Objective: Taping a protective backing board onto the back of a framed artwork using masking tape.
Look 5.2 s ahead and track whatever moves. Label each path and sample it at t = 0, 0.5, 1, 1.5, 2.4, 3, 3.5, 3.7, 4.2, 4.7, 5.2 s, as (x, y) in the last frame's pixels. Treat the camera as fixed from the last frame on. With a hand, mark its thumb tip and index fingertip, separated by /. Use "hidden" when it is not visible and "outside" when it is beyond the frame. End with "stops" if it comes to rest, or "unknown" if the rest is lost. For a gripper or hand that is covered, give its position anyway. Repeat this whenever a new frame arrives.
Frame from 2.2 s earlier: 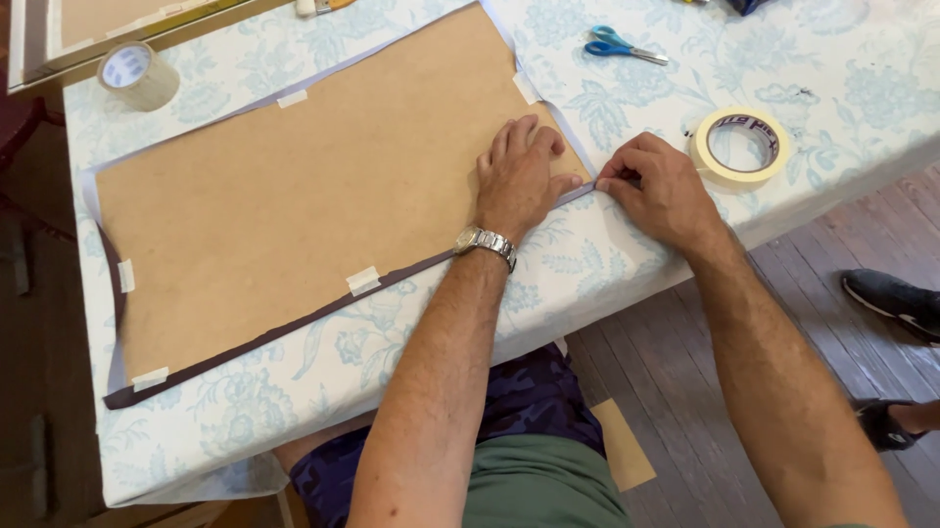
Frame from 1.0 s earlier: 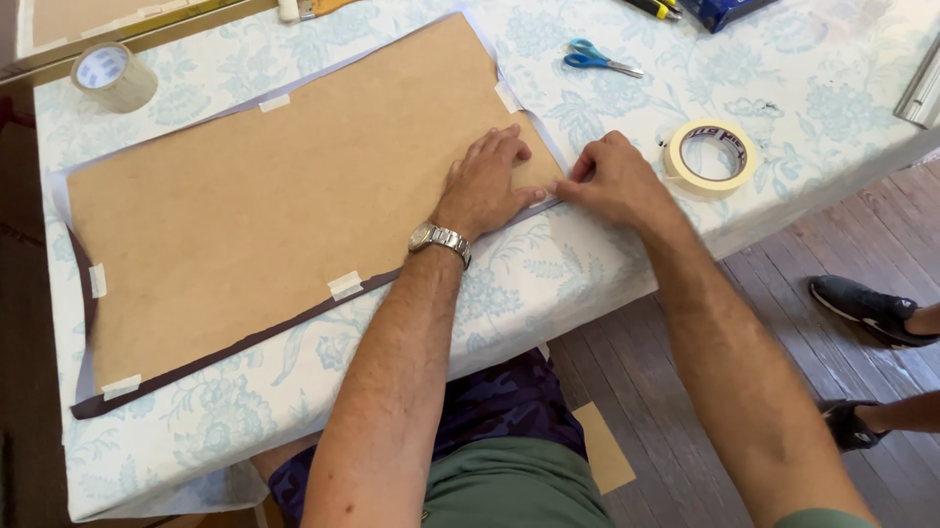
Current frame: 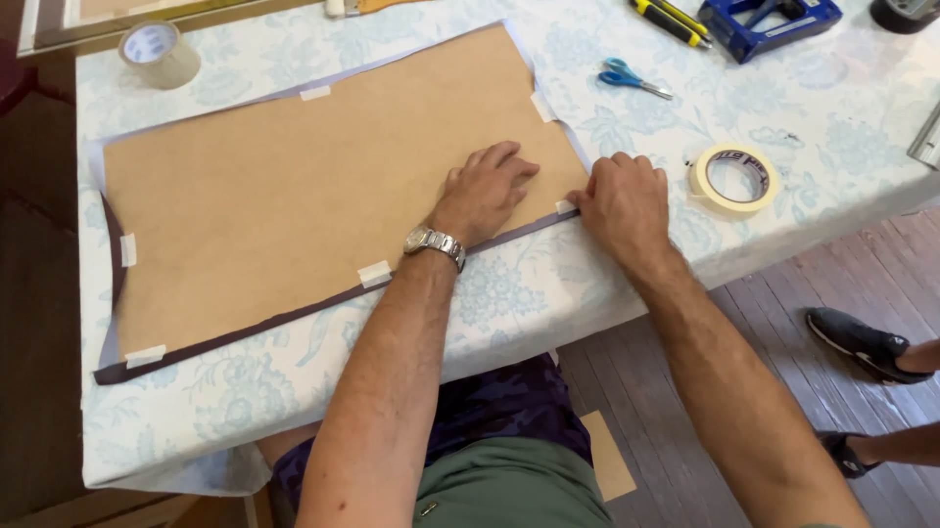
cream masking tape roll: (734, 179) (734, 179) (571, 284) (423, 397) (450, 398) (551, 349) (660, 208) stops
short strip of masking tape: hidden hidden hidden hidden (412, 438) (436, 379) (453, 336) (460, 320) (476, 298) (482, 277) (487, 165)
left hand: (522, 190)/(533, 171) (503, 209)/(508, 168) (431, 376)/(426, 344) (409, 411)/(405, 422) (410, 415)/(396, 428) (307, 361)/(285, 359) (412, 326)/(381, 295) (447, 321)/(419, 285) (475, 301)/(463, 278) (465, 278)/(459, 271) (388, 261)/(372, 240)
right hand: (574, 199)/(598, 195) (640, 185)/(667, 174) (583, 309)/(585, 305) (462, 424)/(457, 373) (424, 451)/(429, 435) (574, 445)/(528, 396) (540, 279)/(536, 255) (481, 325)/(476, 299) (488, 296)/(492, 295) (501, 277)/(504, 270) (526, 213)/(521, 175)

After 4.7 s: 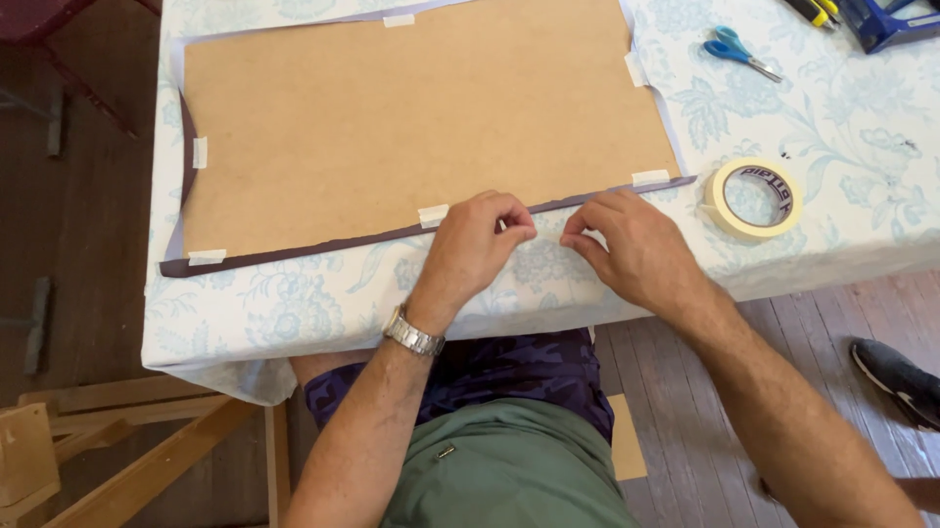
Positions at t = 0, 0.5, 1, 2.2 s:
brown backing board with purple-edged artwork: (420, 117) (420, 117) (420, 117) (420, 143)
short strip of masking tape: (651, 177) hidden hidden (644, 206)
short strip of masking tape: (551, 238) (579, 122) (650, 107) hidden
left hand: (533, 235)/(529, 227) (457, 206)/(444, 182) (276, 156)/(272, 147) outside/(394, 25)
right hand: (570, 241)/(574, 235) (609, 180)/(612, 138) (638, 165)/(647, 127) unknown

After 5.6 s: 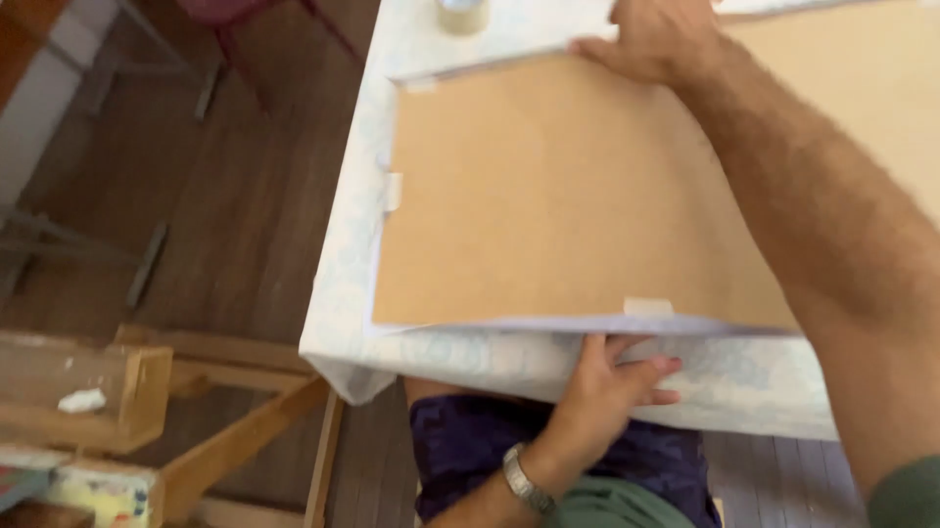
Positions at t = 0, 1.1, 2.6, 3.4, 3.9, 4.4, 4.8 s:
brown backing board with purple-edged artwork: (661, 183) (626, 187) (617, 185) stops
short strip of masking tape: hidden hidden outside (450, 296) (393, 243) (396, 267) (390, 283)
left hand: (668, 371)/(640, 324) (389, 299)/(390, 293) (823, 325)/(852, 316) (359, 317)/(356, 301) (371, 296)/(371, 299) (382, 296)/(369, 292) (383, 288)/(375, 293)

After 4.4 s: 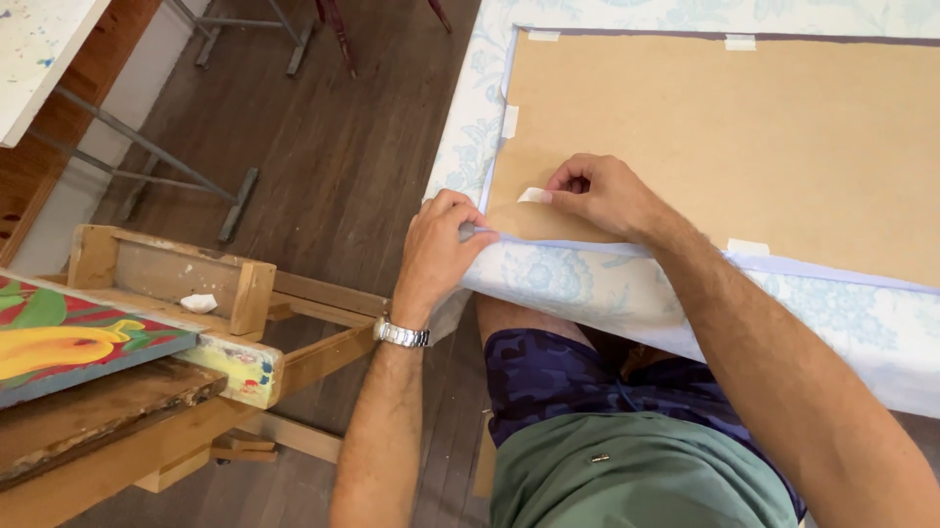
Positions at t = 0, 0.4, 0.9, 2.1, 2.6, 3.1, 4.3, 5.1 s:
short strip of masking tape: (535, 195) (529, 209) (524, 212) (500, 221) stops
left hand: (494, 237)/(481, 232) (496, 229)/(487, 233) (492, 226)/(490, 221) (483, 220)/(487, 205) (476, 217)/(487, 207) (479, 223)/(483, 203) stops
right hand: (548, 205)/(551, 197) (537, 213)/(549, 207) (526, 219)/(544, 217) (502, 217)/(534, 220) (502, 223)/(535, 225) (532, 228)/(560, 206) (499, 226)/(536, 203) (500, 216)/(534, 195)

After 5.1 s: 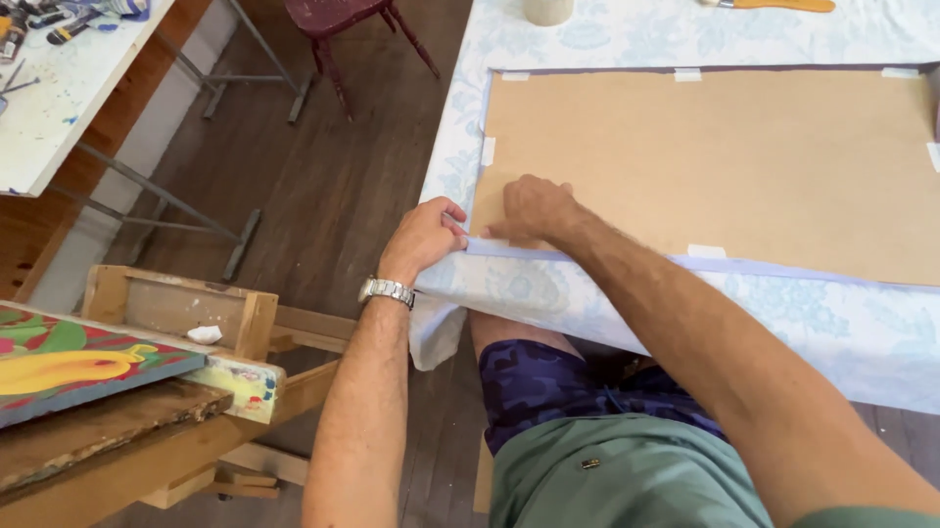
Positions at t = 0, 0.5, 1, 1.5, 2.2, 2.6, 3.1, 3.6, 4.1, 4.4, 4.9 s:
cream masking tape roll: hidden hidden hidden outside (926, 332) (901, 374) (852, 342) (896, 361) (863, 348) (875, 357) (844, 373)
short strip of masking tape: hidden hidden hidden hidden hidden hidden (847, 294) (871, 323) (858, 324) (835, 338) (815, 355)
left hand: (462, 246)/(463, 223) (464, 247)/(464, 225) (467, 246)/(464, 223) (450, 235)/(445, 215) (864, 287)/(872, 258) (939, 365)/(931, 333) (859, 303)/(831, 263) (889, 316)/(879, 302) (896, 318)/(886, 305) (865, 344)/(867, 328) (817, 337)/(814, 325)
right hand: (483, 236)/(514, 215) (500, 242)/(516, 219) (590, 229)/(592, 213) outside outside (933, 394)/(922, 338) (878, 356)/(856, 337) (886, 353)/(898, 300) (866, 365)/(861, 322) (856, 368)/(854, 323) (844, 386)/(823, 388)

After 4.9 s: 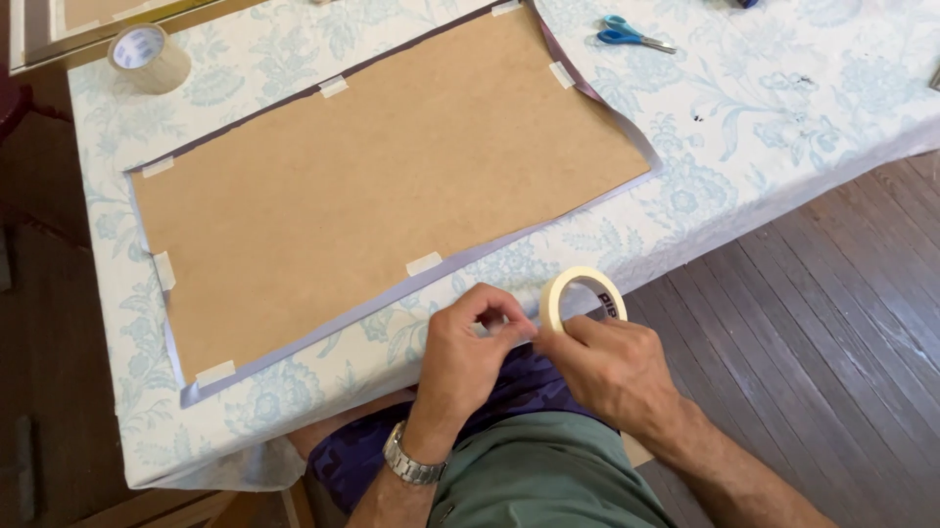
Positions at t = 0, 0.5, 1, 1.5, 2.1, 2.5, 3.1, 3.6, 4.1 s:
cream masking tape roll: (583, 305) (752, 139) stops
short strip of masking tape: (157, 167) (157, 167) (157, 167) (164, 168) (138, 173) (136, 166) (146, 155) (191, 151) (191, 151)
short strip of masking tape: (214, 374) (214, 374) (214, 374) (220, 374) (194, 380) (188, 377) (191, 369) (216, 366) (216, 366)
short strip of masking tape: (521, 339) (485, 272) (561, 283) (676, 80) (637, 100) (629, 97) (648, 97) (659, 97) (627, 186)
left hand: (520, 317)/(509, 312) (478, 276)/(451, 247) (556, 293)/(542, 249) (332, 336)/(309, 308) (311, 311)/(280, 291) (330, 130)/(327, 121) (384, 125)/(392, 107) (606, 221)/(603, 187) (607, 199)/(600, 201)
right hand: (548, 360)/(540, 366) (709, 201)/(695, 139) (576, 279)/(578, 274) (651, 163)/(701, 94) (621, 167)/(657, 111) (615, 164)/(651, 107) (630, 167)/(667, 110) (644, 181)/(675, 104) (656, 207)/(650, 184)

